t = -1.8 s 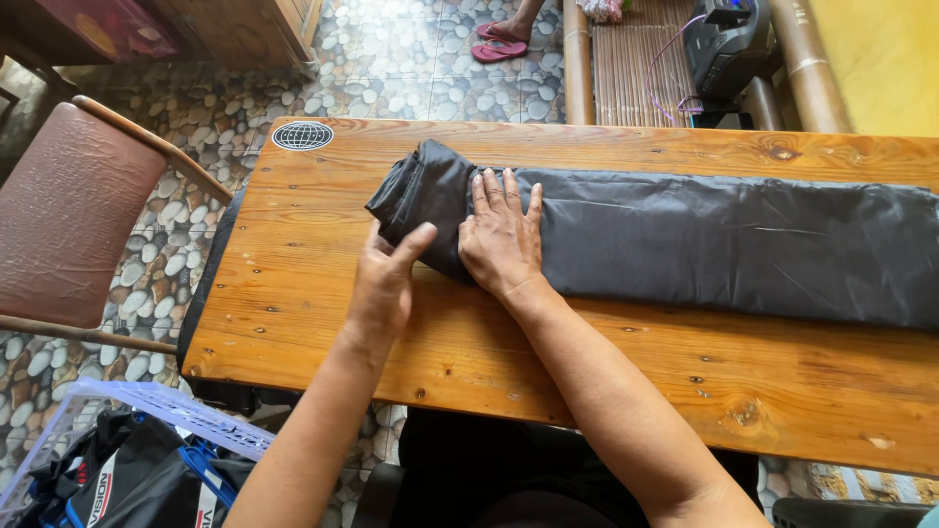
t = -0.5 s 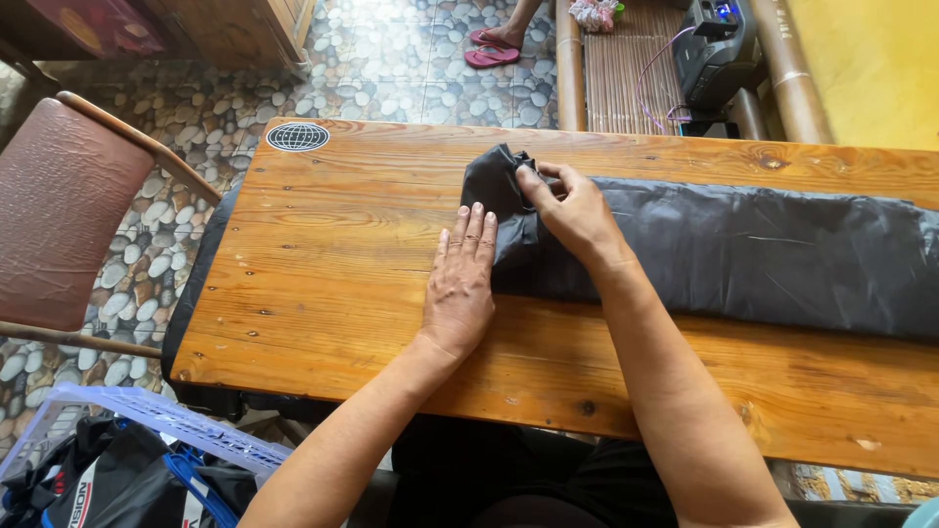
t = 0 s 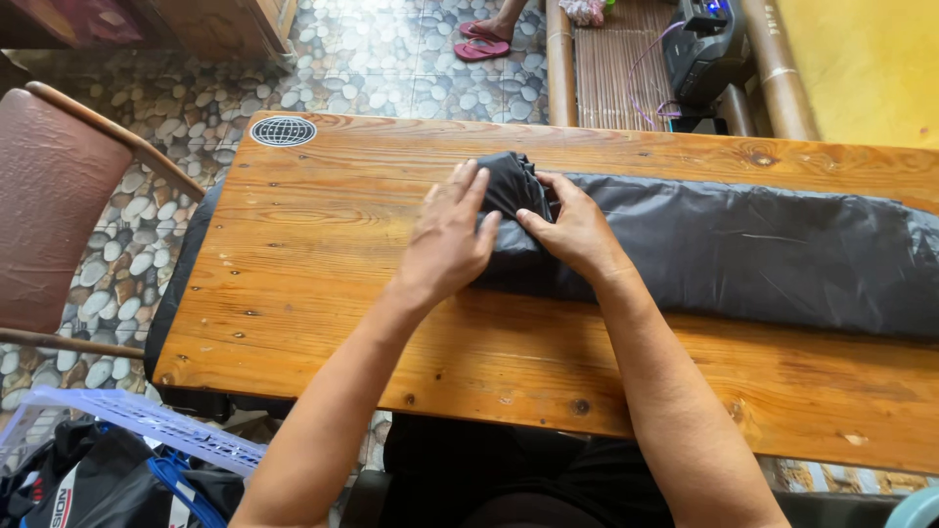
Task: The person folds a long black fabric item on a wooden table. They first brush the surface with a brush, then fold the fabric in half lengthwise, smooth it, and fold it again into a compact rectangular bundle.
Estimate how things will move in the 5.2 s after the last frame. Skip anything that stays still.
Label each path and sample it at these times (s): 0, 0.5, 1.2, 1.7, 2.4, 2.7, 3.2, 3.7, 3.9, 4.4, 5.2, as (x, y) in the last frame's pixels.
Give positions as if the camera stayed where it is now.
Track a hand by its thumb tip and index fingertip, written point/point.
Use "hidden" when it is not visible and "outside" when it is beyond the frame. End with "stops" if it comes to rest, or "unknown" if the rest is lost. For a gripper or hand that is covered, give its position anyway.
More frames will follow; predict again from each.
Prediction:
black folded fabric: (701, 248) (702, 245) (700, 246) (714, 246) (712, 247) (709, 248) (715, 249) (715, 245) (725, 244) (730, 245) (734, 245)
left hand: (499, 221)/(488, 172) (537, 213)/(511, 167) (520, 226)/(511, 175) (500, 203)/(490, 153) (485, 198)/(462, 194) (488, 196)/(464, 194) (505, 190)/(493, 189) (518, 225)/(501, 202) (526, 222)/(509, 209) (562, 223)/(536, 210) (544, 238)/(527, 202)
right hand: (519, 215)/(533, 174) (562, 197)/(546, 176) (488, 205)/(508, 169) (499, 206)/(509, 168) (492, 219)/(502, 178) (495, 217)/(501, 177) (512, 208)/(515, 168) (512, 202)/(515, 162) (523, 195)/(521, 157) (568, 171)/(536, 142) (551, 190)/(550, 168)

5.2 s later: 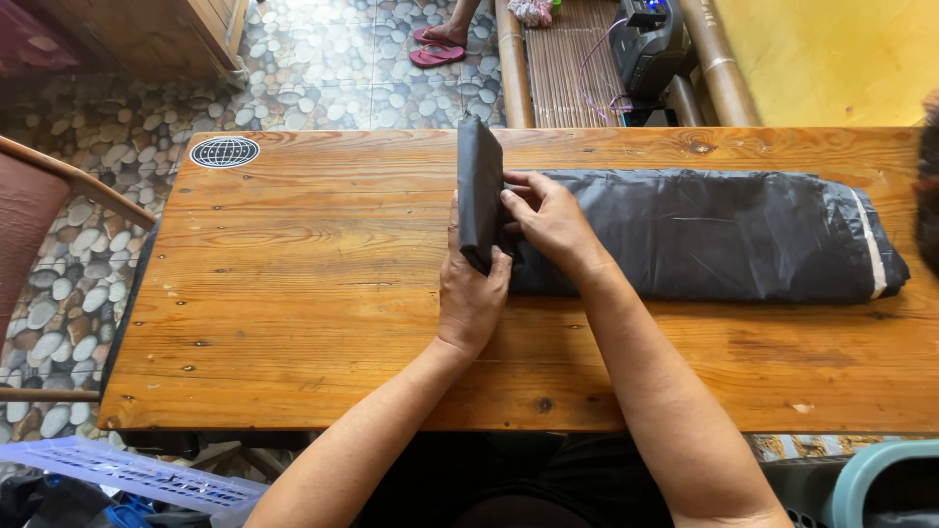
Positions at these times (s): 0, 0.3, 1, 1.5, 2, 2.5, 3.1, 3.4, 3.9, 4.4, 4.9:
black folded fabric: (675, 235) (686, 237) (689, 236) (686, 244) (686, 243) (683, 242) (683, 242) (684, 243) (675, 238) (669, 231) (691, 224)
left hand: (493, 242)/(473, 208) (514, 262)/(481, 195) (512, 286)/(517, 216) (493, 300)/(497, 225) (502, 321)/(505, 238) (553, 222)/(543, 178) (522, 187)/(475, 163) (516, 195)/(501, 192) (524, 194)/(510, 200) (523, 188)/(516, 193) (567, 259)/(558, 248)
right hand: (499, 193)/(497, 172) (507, 196)/(494, 178) (559, 213)/(566, 186) (569, 244)/(584, 190) (565, 251)/(574, 203) (566, 251)/(574, 205) (567, 253)/(575, 207) (572, 255)/(581, 198) (564, 160)/(573, 136) (547, 134)/(558, 169) (581, 115)/(588, 157)

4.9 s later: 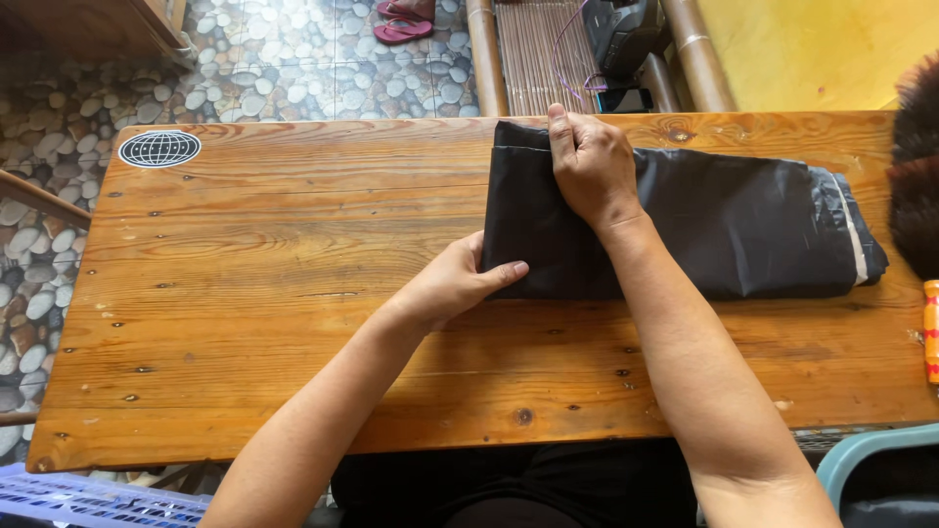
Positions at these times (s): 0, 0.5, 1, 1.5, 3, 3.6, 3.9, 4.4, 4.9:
black folded fabric: (672, 223) (646, 236) (644, 235) (643, 233) (640, 234) (643, 231) (641, 229) (636, 230) (646, 225)
left hand: (543, 264)/(534, 250) (521, 243)/(507, 184) (528, 248)/(512, 197) (524, 251)/(531, 191) (550, 252)/(540, 206) (578, 281)/(569, 230) (579, 284)/(575, 226) stops
right hand: (555, 105)/(563, 150) (499, 140)/(506, 177) (549, 300)/(563, 265) (556, 314)/(558, 260) (763, 301)/(774, 286) (766, 258)/(778, 266) (722, 242)/(748, 257) (692, 251)/(713, 244) (695, 260)/(728, 242)

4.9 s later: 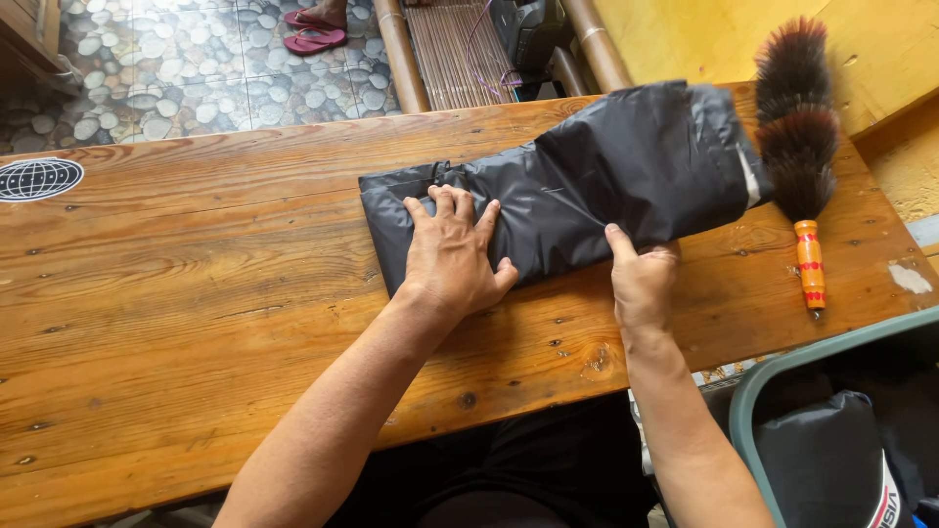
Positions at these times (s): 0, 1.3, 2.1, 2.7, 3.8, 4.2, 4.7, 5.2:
black folded fabric: (558, 202) (484, 215) (469, 222) (463, 219) (465, 234) (457, 233) stops
left hand: (506, 268)/(491, 208) (493, 290)/(476, 201) (486, 273)/(458, 200) (491, 283)/(474, 229) (485, 295)/(464, 237) (486, 297)/(463, 230) stops
right hand: (606, 230)/(631, 210) (575, 245)/(534, 187) (556, 241)/(502, 205) (564, 274)/(550, 182) (507, 159)/(513, 137) (465, 223)/(463, 183) (475, 216)/(473, 176) (465, 241)/(468, 195)

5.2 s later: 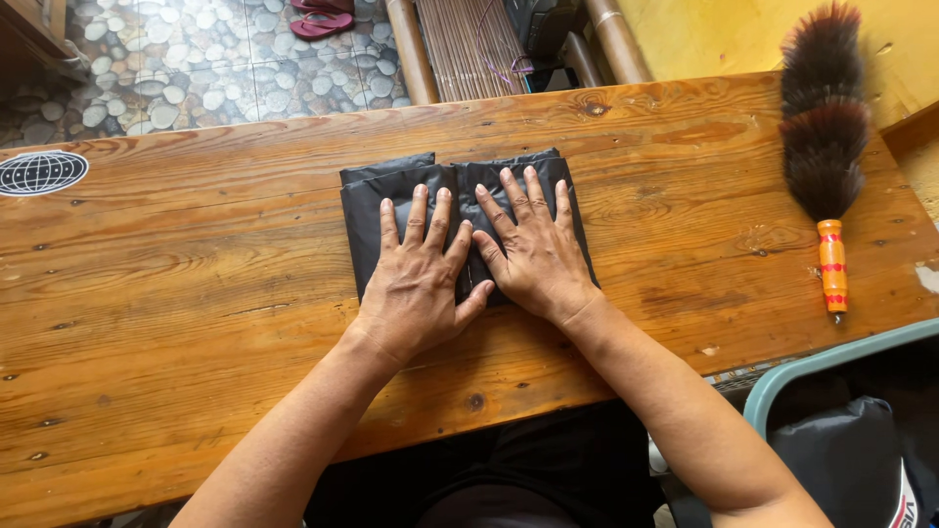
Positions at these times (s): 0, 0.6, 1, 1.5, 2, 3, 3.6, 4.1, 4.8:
right hand: (474, 238)/(477, 191) (473, 238)/(479, 192) (491, 223)/(497, 166) (559, 236)/(585, 221) (578, 288)/(582, 215) (599, 280)/(594, 213) (598, 268)/(588, 208) (545, 236)/(559, 176) (495, 224)/(512, 181)

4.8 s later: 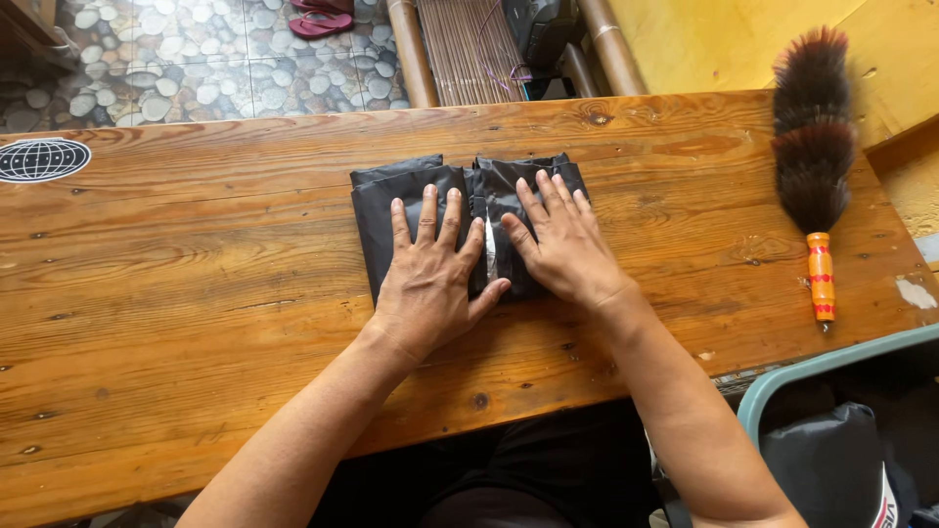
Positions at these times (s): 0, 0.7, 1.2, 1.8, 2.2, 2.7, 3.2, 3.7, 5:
right hand: (502, 227)/(519, 186) (489, 224)/(482, 186) (556, 218)/(559, 170) (582, 167)/(577, 144) (552, 145)/(557, 150) (529, 152)/(564, 154) (564, 233)/(603, 222) (587, 283)/(595, 211) (613, 259)/(611, 216)

